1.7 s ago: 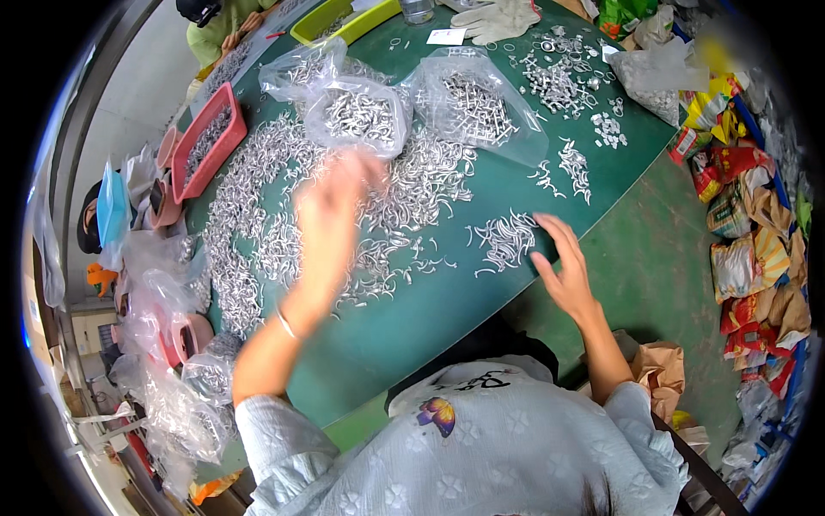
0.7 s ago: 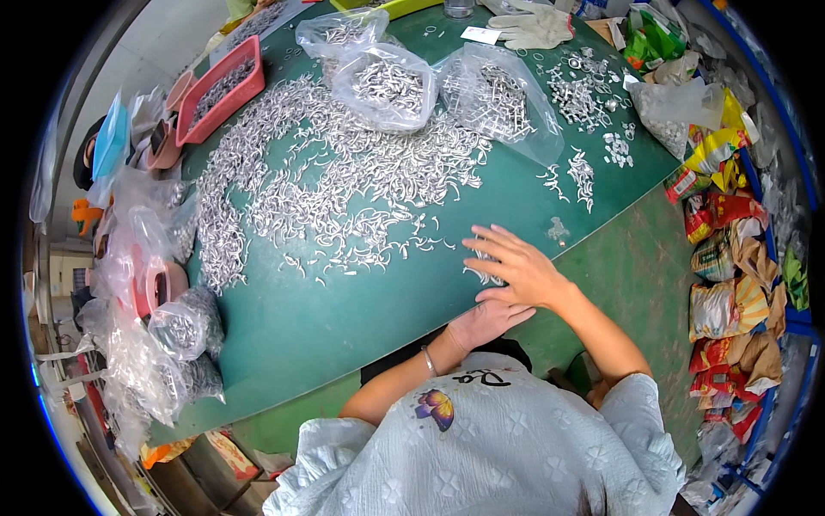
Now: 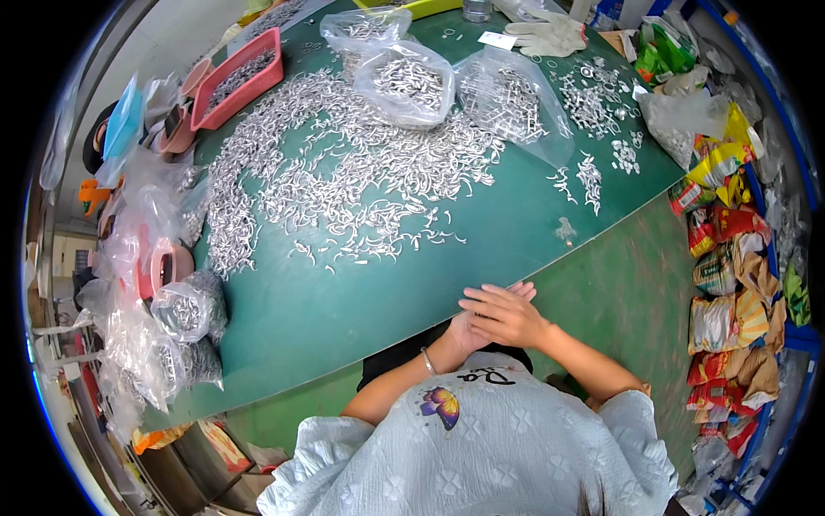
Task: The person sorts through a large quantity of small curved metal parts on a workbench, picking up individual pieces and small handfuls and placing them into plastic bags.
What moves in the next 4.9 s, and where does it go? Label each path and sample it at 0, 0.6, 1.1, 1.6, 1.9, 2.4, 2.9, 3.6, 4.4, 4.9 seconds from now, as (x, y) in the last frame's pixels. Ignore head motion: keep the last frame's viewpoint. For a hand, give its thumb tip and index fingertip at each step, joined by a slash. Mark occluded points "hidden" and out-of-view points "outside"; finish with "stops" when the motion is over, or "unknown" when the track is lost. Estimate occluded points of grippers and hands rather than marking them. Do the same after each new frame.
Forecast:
handful of curved metal parts: (492, 284) (491, 300) (362, 66) hidden hidden hidden hidden hidden hidden hidden
handful of curved metal parts: (586, 181) (586, 181) (586, 181) (586, 181) (586, 181) (579, 177) (560, 197) (535, 224) (496, 267) hidden
left hand: (488, 288)/(518, 281) (488, 279)/(512, 290) (352, 48)/(364, 45) (376, 29)/(371, 28) (374, 34)/(358, 24) (326, 22)/(325, 8) (510, 320)/(526, 323) (532, 246)/(559, 239) (500, 229)/(511, 231) (406, 61)/(405, 51)
right hand: (478, 328)/(467, 315) (468, 336)/(464, 330) (380, 60)/(368, 44) (636, 134)/(632, 119) (615, 191)/(611, 178) (581, 169)/(575, 152) (540, 223)/(541, 187) (529, 267)/(537, 262) (505, 259)/(511, 253) (431, 80)/(447, 64)

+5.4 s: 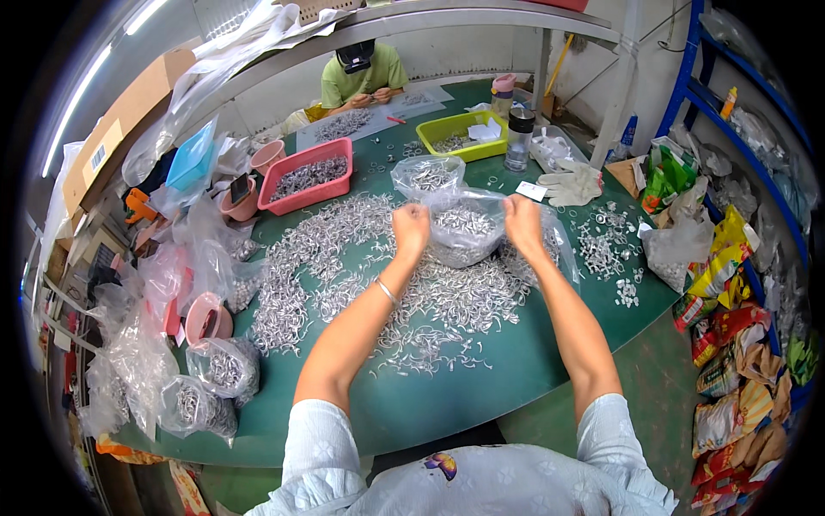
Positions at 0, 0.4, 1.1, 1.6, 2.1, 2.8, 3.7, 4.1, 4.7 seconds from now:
left hand: (425, 206)/(423, 213) (431, 205)/(431, 207) (439, 222)/(438, 219) (431, 198)/(433, 197) (416, 256)/(398, 243) (301, 293)/(273, 283) (338, 362)/(345, 341) (354, 363)/(344, 336) (352, 401)/(349, 378)
right hand: (503, 200)/(505, 203) (522, 200)/(518, 204) (479, 218)/(489, 212) (510, 188)/(507, 188) (475, 259)/(479, 236) (319, 260)/(322, 233) (385, 333)/(378, 321) (391, 361)/(375, 336) (403, 306)/(392, 296)

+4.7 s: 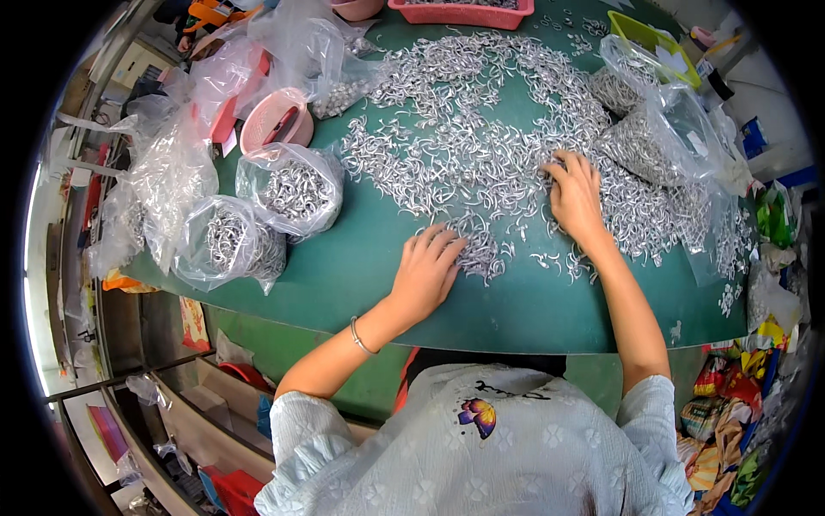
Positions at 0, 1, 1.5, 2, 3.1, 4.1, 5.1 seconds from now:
left hand: (453, 268)/(464, 241) (449, 256)/(460, 235) (414, 211)/(418, 193) (469, 270)/(464, 226) (462, 269)/(479, 249) (499, 215)/(497, 170) (499, 236)/(503, 200)
right hand: (554, 182)/(547, 165) (553, 158)/(551, 149) (721, 297)/(727, 292) (571, 266)/(584, 223) (557, 252)/(552, 246) (727, 265)/(727, 263) (531, 231)/(531, 204)

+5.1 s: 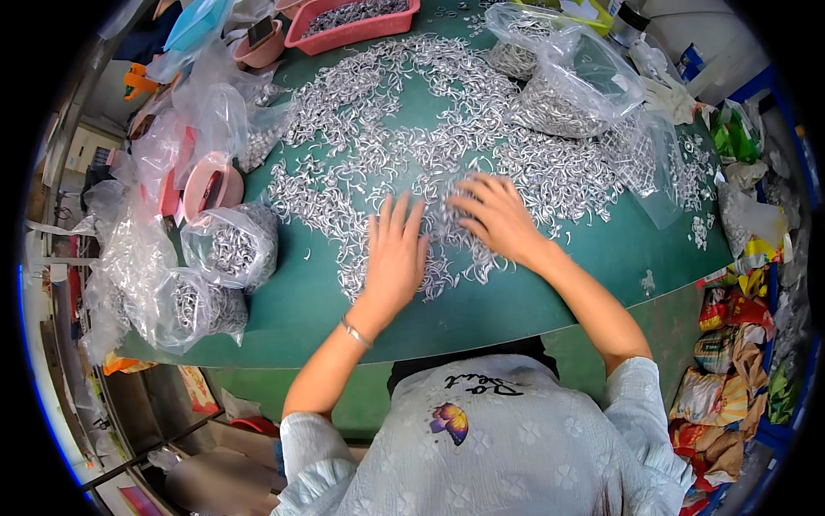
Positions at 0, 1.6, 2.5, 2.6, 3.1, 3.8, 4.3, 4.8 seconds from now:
small cluster of curved metal parts: hidden hidden hidden (464, 278) (478, 287) stops
left hand: (428, 238)/(422, 203) (434, 255)/(434, 225) (422, 285)/(435, 257) (421, 283)/(424, 269) (425, 262)/(437, 238) (397, 308)/(410, 278) (391, 290)/(397, 272) (431, 324)/(427, 302)
right hand: (461, 223)/(453, 198) (543, 218)/(556, 205) (496, 270)/(494, 254) (468, 283)/(464, 267) (488, 253)/(488, 239) (480, 271)/(471, 261) (475, 255)/(470, 244) (462, 300)/(459, 289)

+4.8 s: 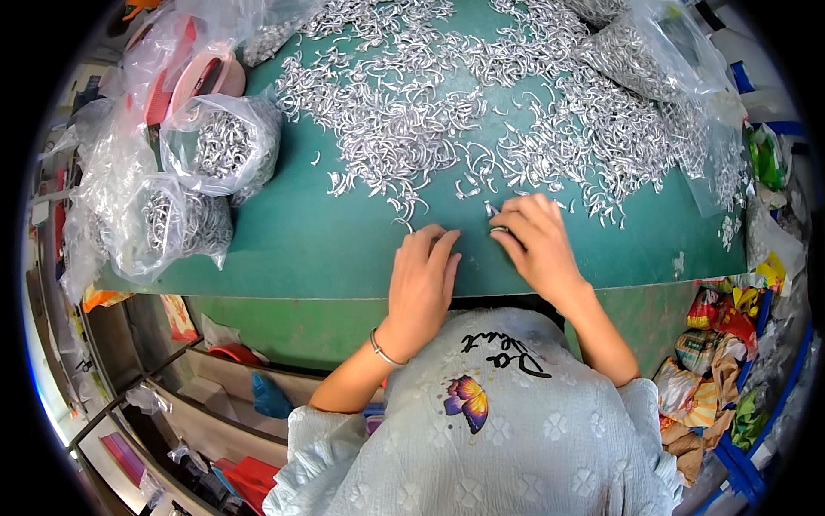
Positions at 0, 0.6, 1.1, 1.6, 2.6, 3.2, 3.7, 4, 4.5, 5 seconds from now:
small cluster of curved metal parts: (521, 225) (521, 225) (521, 225) (521, 225) (602, 241) (615, 243) hidden hidden hidden hidden
left hand: (456, 260)/(456, 233) (473, 259)/(475, 237) (445, 261)/(441, 242) (458, 268)/(471, 232) (512, 246)/(522, 215) (498, 243)/(501, 229) (504, 262)/(507, 257) (489, 259)/(496, 242) (453, 260)/(458, 246) (448, 257)/(451, 241)
right hand: (496, 237)/(497, 223) (521, 215)/(520, 204) (495, 236)/(497, 230) (478, 265)/(479, 249) (589, 239)/(601, 230) (604, 250)/(615, 247) (540, 244)/(549, 229) (539, 246)/(546, 236) (508, 258)/(516, 248) (487, 224)/(485, 199)

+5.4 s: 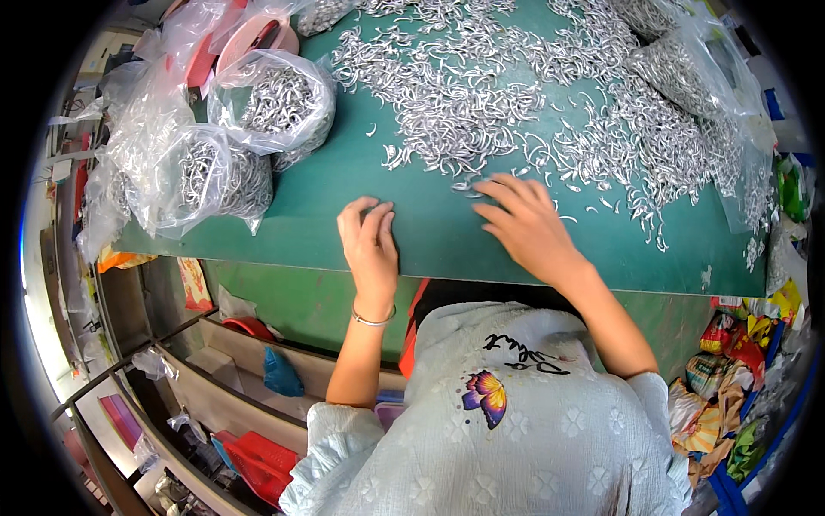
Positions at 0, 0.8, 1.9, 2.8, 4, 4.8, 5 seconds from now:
left hand: (385, 215)/(387, 204) (417, 172)/(406, 144) (413, 231)/(390, 207) (459, 239)/(454, 232) (495, 213)/(497, 185) (494, 220)/(503, 202) (534, 238)/(548, 223)
right hand: (488, 232)/(479, 210) (559, 169)/(558, 155) (467, 202)/(464, 187) (499, 241)/(502, 233) (643, 228)/(650, 219) (680, 251)/(691, 243) (678, 244)/(687, 240)

